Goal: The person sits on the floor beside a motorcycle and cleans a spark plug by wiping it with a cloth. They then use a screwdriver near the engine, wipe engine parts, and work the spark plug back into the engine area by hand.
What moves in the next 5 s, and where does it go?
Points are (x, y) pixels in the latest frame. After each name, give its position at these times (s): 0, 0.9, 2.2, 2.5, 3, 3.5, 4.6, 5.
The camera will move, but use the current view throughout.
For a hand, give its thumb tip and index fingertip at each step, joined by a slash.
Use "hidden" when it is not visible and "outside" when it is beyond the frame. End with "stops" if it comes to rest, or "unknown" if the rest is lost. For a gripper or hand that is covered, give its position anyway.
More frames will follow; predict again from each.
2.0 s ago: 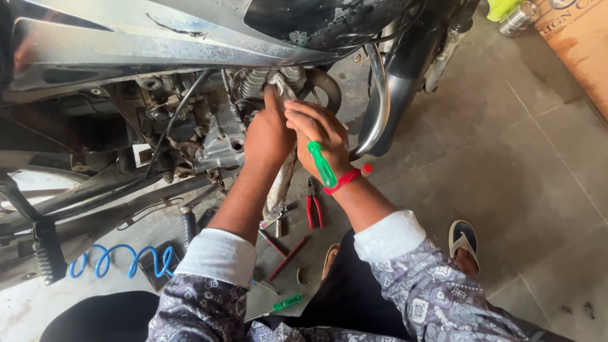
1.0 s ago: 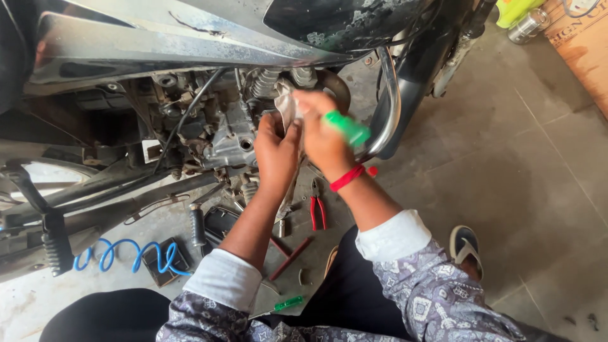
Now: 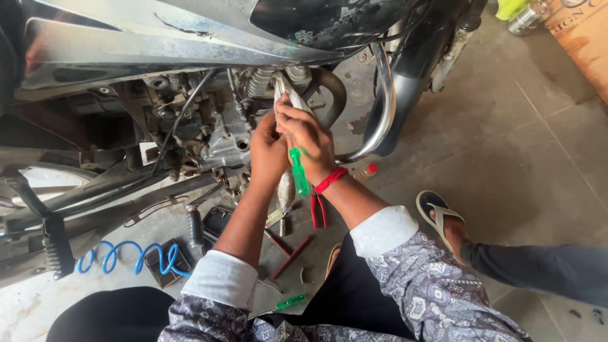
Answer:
stained white cloth: (287, 152) (288, 146) (284, 166) (286, 174) (286, 125) (288, 119) (300, 152) (266, 232)
green-handled screwdriver: (293, 143) (317, 129) (305, 123) (299, 129) (302, 136) (308, 133) (370, 121) (370, 166)
left hand: (291, 126)/(285, 104) (286, 126)/(284, 105) (288, 129)/(288, 108) (285, 122)/(291, 104) (282, 90)/(288, 95) (281, 85)/(287, 91) (289, 143)/(293, 136) (242, 216)/(256, 192)
right hand: (284, 124)/(281, 116) (299, 112)/(294, 104) (294, 114)/(288, 108) (293, 120)/(286, 111) (293, 116)/(285, 110) (299, 115)/(288, 110) (353, 116)/(349, 109) (362, 169)/(353, 154)

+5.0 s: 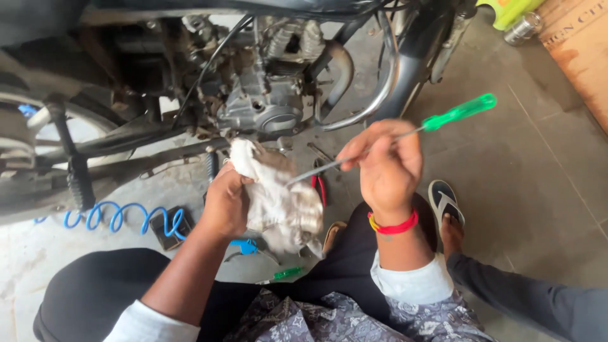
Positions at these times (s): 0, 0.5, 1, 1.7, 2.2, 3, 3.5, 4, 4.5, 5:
stained white cloth: (277, 198) (253, 258) (260, 241) (182, 207) (132, 213) (150, 242) (157, 224) (192, 244) (212, 241) (201, 228)
green-handled screwdriver: (399, 137) (312, 171) (279, 202) (270, 194) stops
spark plug: hidden hidden hidden hidden (201, 196) (201, 196) (222, 205) (245, 215) (260, 201) (261, 189)
left hand: (255, 178)/(272, 157) (256, 236)/(260, 237) (255, 201)/(247, 199) (168, 208)/(165, 188) (128, 215)/(114, 193) (139, 236)/(135, 203) (153, 223)/(135, 202) (191, 210)/(193, 194) (201, 216)/(196, 209) (171, 196)/(186, 191)
right hand: (392, 138)/(383, 123) (310, 184)/(304, 183) (277, 218)/(274, 217) (244, 206)/(250, 210) (250, 264)/(247, 262) (229, 228)/(236, 225) (221, 214)/(231, 220) (253, 220)/(254, 215) (271, 204)/(263, 203) (272, 195)/(266, 197)

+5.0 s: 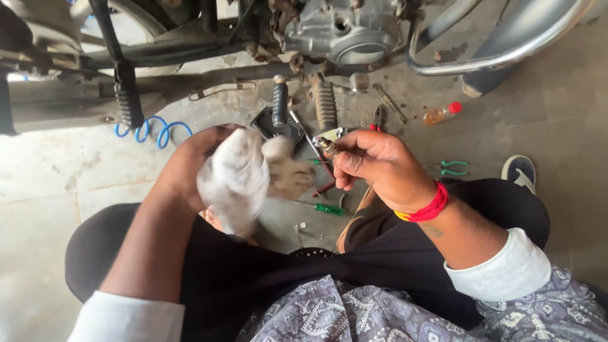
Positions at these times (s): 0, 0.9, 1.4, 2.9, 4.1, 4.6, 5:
stained white cloth: (247, 176) (303, 161) (305, 195) hidden hidden (300, 181) (307, 192)
spark plug: (329, 147) (315, 134) (305, 149) (323, 146) hidden (328, 169) (327, 172)
left hand: (218, 131)/(236, 129) (295, 164)/(296, 163) (287, 182)/(305, 154) unknown
right hand: (342, 158)/(333, 158) (330, 147)/(320, 139) (319, 154)/(309, 146) (346, 156)/(341, 140) (315, 196)/(319, 187) (338, 182)/(332, 180) (335, 179)/(326, 175)

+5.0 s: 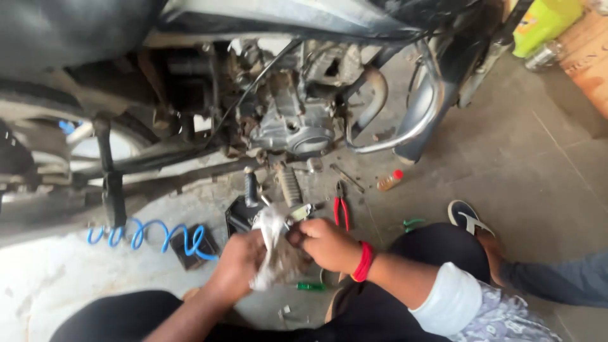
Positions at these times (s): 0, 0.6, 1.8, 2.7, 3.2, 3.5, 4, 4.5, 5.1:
stained white cloth: (275, 249) (231, 212) (201, 88) (106, 80) (132, 89) (211, 182) (226, 117) (163, 112) (154, 110)
spark plug: (291, 228) (301, 197) (316, 172) (308, 170) (308, 177) (305, 175) (311, 173) (319, 179) (316, 179)
left hand: (277, 254)/(284, 240) (249, 217)/(251, 192) (209, 102)/(205, 103) (165, 106)/(121, 72) (171, 109)/(154, 81) (208, 153)/(199, 158) (202, 89)/(195, 84) (222, 92)/(192, 70) (206, 99)/(197, 70)
right hand: (298, 233)/(291, 230) (312, 198)/(301, 198) (323, 174)/(311, 179) (316, 175)/(306, 178) (315, 177)/(305, 181) (312, 177)/(303, 180) (319, 173)/(309, 175) (323, 182)/(316, 176) (320, 183)/(315, 177)

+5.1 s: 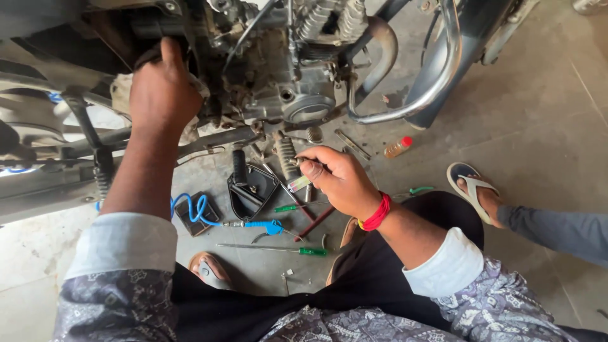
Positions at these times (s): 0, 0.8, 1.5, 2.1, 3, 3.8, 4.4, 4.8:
stained white cloth: (125, 93) (221, 104) (240, 113) (277, 162) (247, 146) (254, 135) (251, 140) (245, 150)
spark plug: (298, 161) (315, 136) (555, 18) (558, 15) (554, 20) (566, 14) (561, 0) outside
left hand: (182, 78)/(168, 45) (279, 99)/(277, 92) (281, 109)/(277, 90) (278, 116)/(264, 105) (261, 109)/(260, 89) (255, 101)/(264, 96) (255, 113)/(251, 108) (257, 132)/(246, 113)
right hand: (303, 166)/(298, 159) (327, 141)/(317, 135) (583, 22)/(539, 11) (586, 19)/(536, 10) (580, 24)/(537, 11) (594, 12)/(559, 1) (572, 7)/(545, 2) outside

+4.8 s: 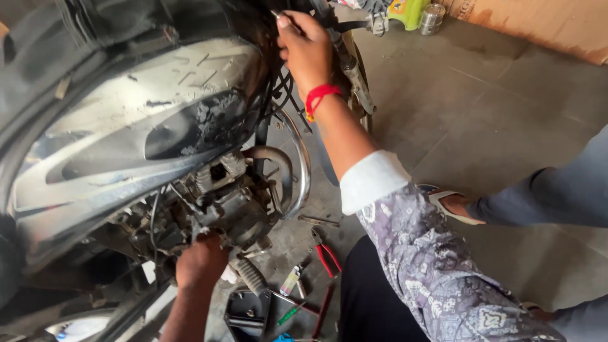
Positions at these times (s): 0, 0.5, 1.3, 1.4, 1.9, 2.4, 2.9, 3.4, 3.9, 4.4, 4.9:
spark plug: (281, 18) outside (297, 47) (290, 47) (302, 46) hidden hidden hidden hidden (320, 95) (314, 90)
right hand: (279, 17)/(277, 16) (261, 4)/outside (309, 46)/(296, 48) (303, 45)/(292, 48) (310, 47)/(303, 47) (267, 5)/outside (292, 23)/outside (301, 74)/(299, 50) (313, 61)/(307, 62) (324, 58)/(318, 62) (329, 45)/(321, 55)

